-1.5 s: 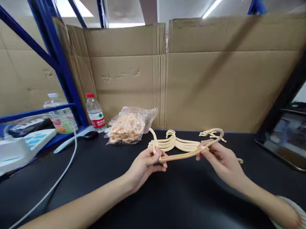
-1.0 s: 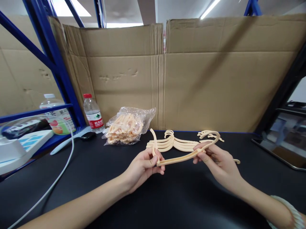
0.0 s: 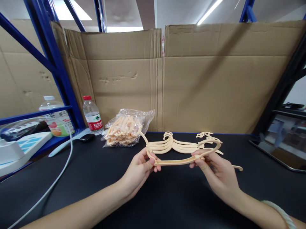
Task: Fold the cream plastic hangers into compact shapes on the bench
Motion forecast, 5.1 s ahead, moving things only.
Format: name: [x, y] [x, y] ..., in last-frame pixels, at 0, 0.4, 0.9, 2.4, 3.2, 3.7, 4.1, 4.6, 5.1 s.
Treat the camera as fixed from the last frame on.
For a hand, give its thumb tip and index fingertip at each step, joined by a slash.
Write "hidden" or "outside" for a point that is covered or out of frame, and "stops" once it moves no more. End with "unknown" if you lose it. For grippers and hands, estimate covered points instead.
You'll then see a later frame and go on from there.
cream plastic hanger: [195, 158] [195, 154] [190, 153] [180, 164] stops
small cream hanger end piece: hidden hidden hidden [212, 137] [217, 133] [184, 137] [169, 157] [162, 160] [136, 138]
left hand: [162, 158]/[155, 160] [160, 156]/[152, 157] [178, 206]/[192, 217] [167, 176]/[171, 170] [166, 180]/[173, 173] [170, 170]/[171, 159] [171, 160]/[169, 159] [173, 166]/[172, 162] [147, 137]/[140, 141]
right hand: [197, 158]/[193, 157] [198, 156]/[194, 154] [191, 151]/[191, 152] [215, 140]/[218, 142] [229, 129]/[228, 130] [199, 143]/[201, 142] [179, 169]/[184, 163] [180, 167]/[183, 164] [192, 153]/[190, 150]

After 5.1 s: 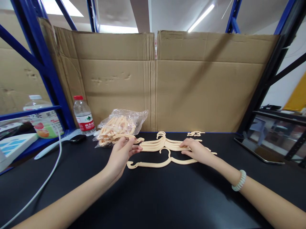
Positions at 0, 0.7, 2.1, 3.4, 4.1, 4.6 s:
cream plastic hanger: [164, 146] [168, 136] [178, 131] [172, 136] [171, 130] [170, 157]
small cream hanger end piece: [128, 137] [128, 138] [135, 140] [124, 141] [128, 151] [123, 161]
left hand: [139, 136]/[133, 141] [144, 142]/[141, 143] [140, 145]/[140, 147] [139, 147]/[136, 145] [160, 191]/[175, 191] [149, 171]/[157, 176]
right hand: [183, 151]/[181, 148] [186, 141]/[186, 142] [192, 137]/[189, 137] [189, 141]/[186, 142] [188, 140]/[186, 144] [187, 162]/[187, 167]

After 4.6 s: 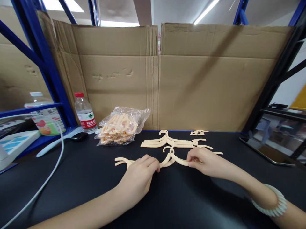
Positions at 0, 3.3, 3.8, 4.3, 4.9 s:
left hand: [151, 171]/[159, 176] [164, 164]/[171, 164] [148, 148]/[152, 146] stops

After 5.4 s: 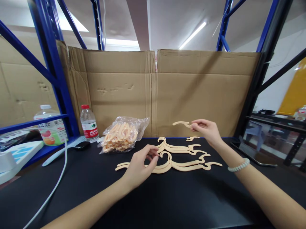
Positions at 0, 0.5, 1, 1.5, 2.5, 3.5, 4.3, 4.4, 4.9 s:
cream plastic hanger: [164, 146] [164, 146] [167, 143] [183, 137] [182, 144] [181, 144] [180, 144] [180, 144] [177, 147]
small cream hanger end piece: [184, 124] [143, 146] [136, 142] [134, 146] [140, 151] [144, 153] [142, 154] [142, 154] [136, 151]
left hand: [157, 157]/[159, 151] [156, 150]/[154, 152] [151, 145]/[148, 146] [148, 149]/[145, 151] [149, 156]/[146, 158] [150, 160]/[146, 162] [150, 159]/[146, 162] [150, 159]/[145, 162] [149, 162]/[143, 160]
right hand: [191, 125]/[190, 125] [171, 147]/[170, 148] [180, 149]/[180, 150] [189, 143]/[186, 142] [190, 148]/[187, 147] [190, 148]/[187, 148] [191, 149]/[186, 147] [192, 149]/[186, 148] [190, 151]/[184, 150]

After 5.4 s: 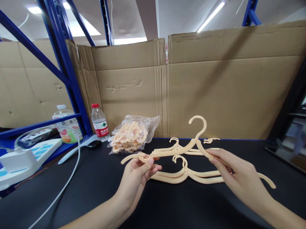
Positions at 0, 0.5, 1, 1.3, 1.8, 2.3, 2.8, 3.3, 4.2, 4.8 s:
cream plastic hanger: [196, 141] [186, 159] [184, 176] [186, 172] stops
cream plastic hanger: [177, 148] [177, 148] [177, 148] [177, 148] [177, 148] [177, 148] [177, 148] [177, 148] [177, 137] [201, 145]
small cream hanger end piece: [138, 157] [135, 182] [129, 184] [134, 177] [134, 176] [134, 176] [134, 176] [134, 176] [134, 176] hidden
small cream hanger end piece: [213, 140] [213, 140] [213, 140] [213, 140] [213, 140] [210, 138] [210, 135] [159, 175] [149, 157] [141, 151]
left hand: [157, 159]/[152, 159] [180, 215]/[198, 222] [178, 219]/[188, 208] [181, 219]/[192, 204] [180, 219]/[196, 194] [182, 223]/[193, 195] [179, 222]/[195, 197] [174, 181]/[174, 175] [164, 165]/[160, 169] [157, 155]/[154, 156]
right hand: [212, 160]/[205, 154] [203, 170]/[200, 174] [206, 185]/[203, 190] [209, 182]/[206, 183] [209, 175]/[208, 177] [208, 137]/[206, 137] [203, 135]/[206, 136] [179, 178]/[182, 171] [192, 143]/[192, 144] [211, 156]/[206, 153]

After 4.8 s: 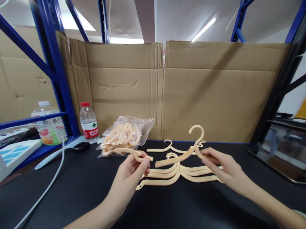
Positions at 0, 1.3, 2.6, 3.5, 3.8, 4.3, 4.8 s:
cream plastic hanger: [194, 148] [194, 155] [198, 157] [199, 160] [196, 168] [198, 147] [179, 168]
small cream hanger end piece: [135, 154] [140, 157] [149, 155] [146, 158] [142, 157] [139, 162] [126, 196]
left hand: [151, 158]/[148, 160] [143, 181]/[143, 167] [156, 166]/[154, 170] [157, 171]/[151, 174] [157, 168]/[148, 171] [158, 169]/[152, 173] outside/[193, 216]
right hand: [203, 159]/[198, 156] [202, 165]/[199, 163] [206, 165]/[203, 162] [208, 166]/[204, 165] [207, 172]/[202, 170] [208, 165]/[205, 160] [193, 180]/[190, 184]

